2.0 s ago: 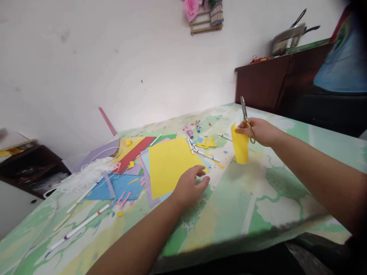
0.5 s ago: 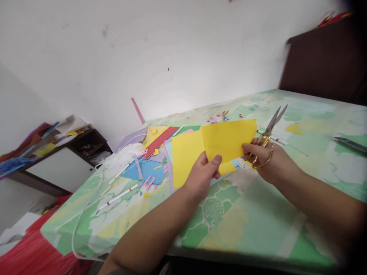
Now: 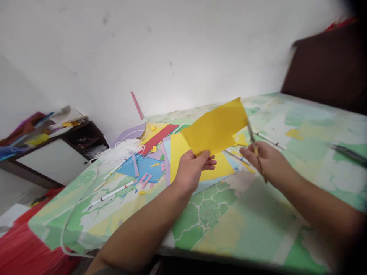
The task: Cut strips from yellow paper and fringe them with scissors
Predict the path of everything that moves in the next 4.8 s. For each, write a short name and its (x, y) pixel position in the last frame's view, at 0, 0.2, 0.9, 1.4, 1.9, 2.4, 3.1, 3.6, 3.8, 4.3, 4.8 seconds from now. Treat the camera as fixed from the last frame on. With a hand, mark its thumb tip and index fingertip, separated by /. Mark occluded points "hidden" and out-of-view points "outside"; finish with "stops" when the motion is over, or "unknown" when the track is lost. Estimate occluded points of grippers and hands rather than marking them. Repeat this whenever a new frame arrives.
gold-handled scissors: (254, 145) (231, 170) (225, 175) (224, 177) (223, 178) (224, 180) (256, 143) (244, 150) (240, 151) (260, 143) (225, 179)
notched yellow paper piece: (216, 129) (199, 120) (224, 133) (222, 132) (221, 132) (222, 132) (197, 133) (216, 170) (225, 183) (221, 152) (205, 139)
left hand: (207, 153)/(208, 155) (200, 143)/(200, 145) (210, 153)/(209, 161) (213, 153)/(211, 161) (214, 153)/(211, 160) (213, 153)/(211, 160) (190, 144)/(187, 139) (207, 172)/(211, 166) (207, 178)/(213, 171) (212, 158)/(210, 163) (200, 145)/(199, 155)
right hand: (236, 152)/(246, 159) (220, 174)/(235, 180) (215, 177)/(224, 186) (214, 179)/(223, 189) (213, 182)/(222, 190) (212, 183)/(222, 191) (248, 144)/(239, 154) (223, 161)/(227, 154) (223, 164)/(229, 161) (242, 146)/(250, 149) (218, 186)/(232, 203)

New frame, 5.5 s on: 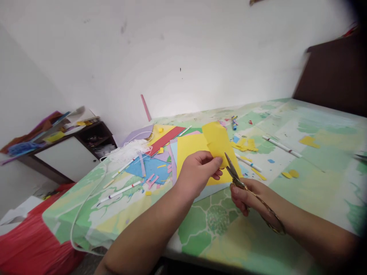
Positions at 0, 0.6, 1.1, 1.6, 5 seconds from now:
notched yellow paper piece: (218, 143) (233, 150) (221, 143) (220, 152) (324, 179)
left hand: (222, 159)/(222, 164) (224, 162)/(222, 167) (224, 163)/(222, 167) (231, 173)/(232, 178) (228, 169)/(228, 172)
right hand: (228, 187)/(240, 205) (227, 193)/(245, 206) (228, 198)/(241, 203) (228, 198)/(244, 202) unknown

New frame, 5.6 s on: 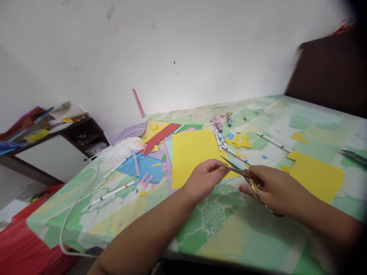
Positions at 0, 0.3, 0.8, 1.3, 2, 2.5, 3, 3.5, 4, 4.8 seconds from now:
left hand: (229, 166)/(230, 169) (228, 168)/(231, 171) (230, 173)/(232, 176) (230, 175)/(233, 178) (231, 172)/(234, 178) (228, 170)/(231, 178) (229, 171)/(232, 178) (230, 170)/(231, 179) (230, 167)/(230, 174) (232, 168)/(230, 175)
right hand: (239, 185)/(255, 186) (238, 187)/(255, 189) (237, 192)/(252, 193) (237, 194)/(249, 193) (235, 191)/(255, 193) (237, 190)/(254, 193) (236, 191)/(254, 194) (235, 192)/(255, 194) (235, 193)/(254, 192) (236, 194)/(254, 195)

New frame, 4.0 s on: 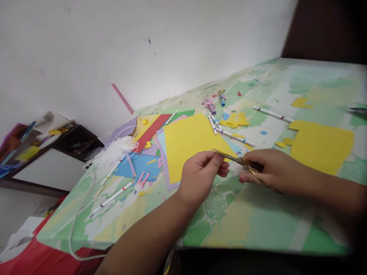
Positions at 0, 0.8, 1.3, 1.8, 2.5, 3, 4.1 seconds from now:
left hand: (224, 153)/(226, 160) (226, 154)/(226, 162) (226, 156)/(228, 161) (225, 156)/(227, 162) (226, 158)/(229, 164) (229, 159)/(233, 168) (228, 162)/(231, 167)
right hand: (235, 178)/(255, 174) (235, 179)/(255, 177) (236, 178)/(260, 174) (237, 179)/(257, 176) (238, 178)/(261, 174) (238, 180)/(262, 175) (239, 179)/(259, 175)

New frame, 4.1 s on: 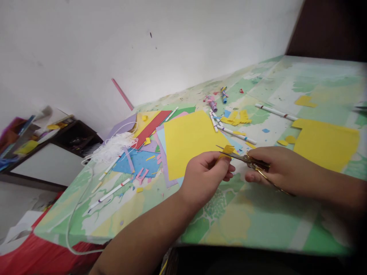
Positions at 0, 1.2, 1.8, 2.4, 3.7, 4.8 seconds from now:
small yellow paper strip: (227, 151) (225, 149) (230, 151) (226, 147) (231, 149) (234, 146)
right hand: (240, 177)/(261, 173) (242, 175)/(257, 171) (241, 177)/(265, 175) (242, 176)/(264, 172) (241, 178)/(267, 174) (241, 176)/(249, 173)

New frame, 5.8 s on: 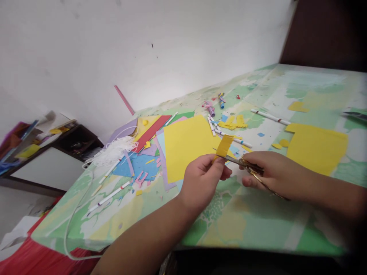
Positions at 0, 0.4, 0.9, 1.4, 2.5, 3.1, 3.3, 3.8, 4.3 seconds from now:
small yellow paper strip: (224, 147) (229, 148) (229, 149) (221, 144) (217, 143) (219, 144) stops
left hand: (224, 157)/(230, 171) (229, 159)/(234, 170) (227, 161)/(232, 171) (218, 152)/(223, 162) (220, 150)/(225, 159) (220, 153)/(225, 161) stops
right hand: (238, 178)/(247, 175) (239, 178)/(245, 173) (236, 178)/(253, 178) (237, 178)/(247, 177) (236, 176)/(258, 176) stops

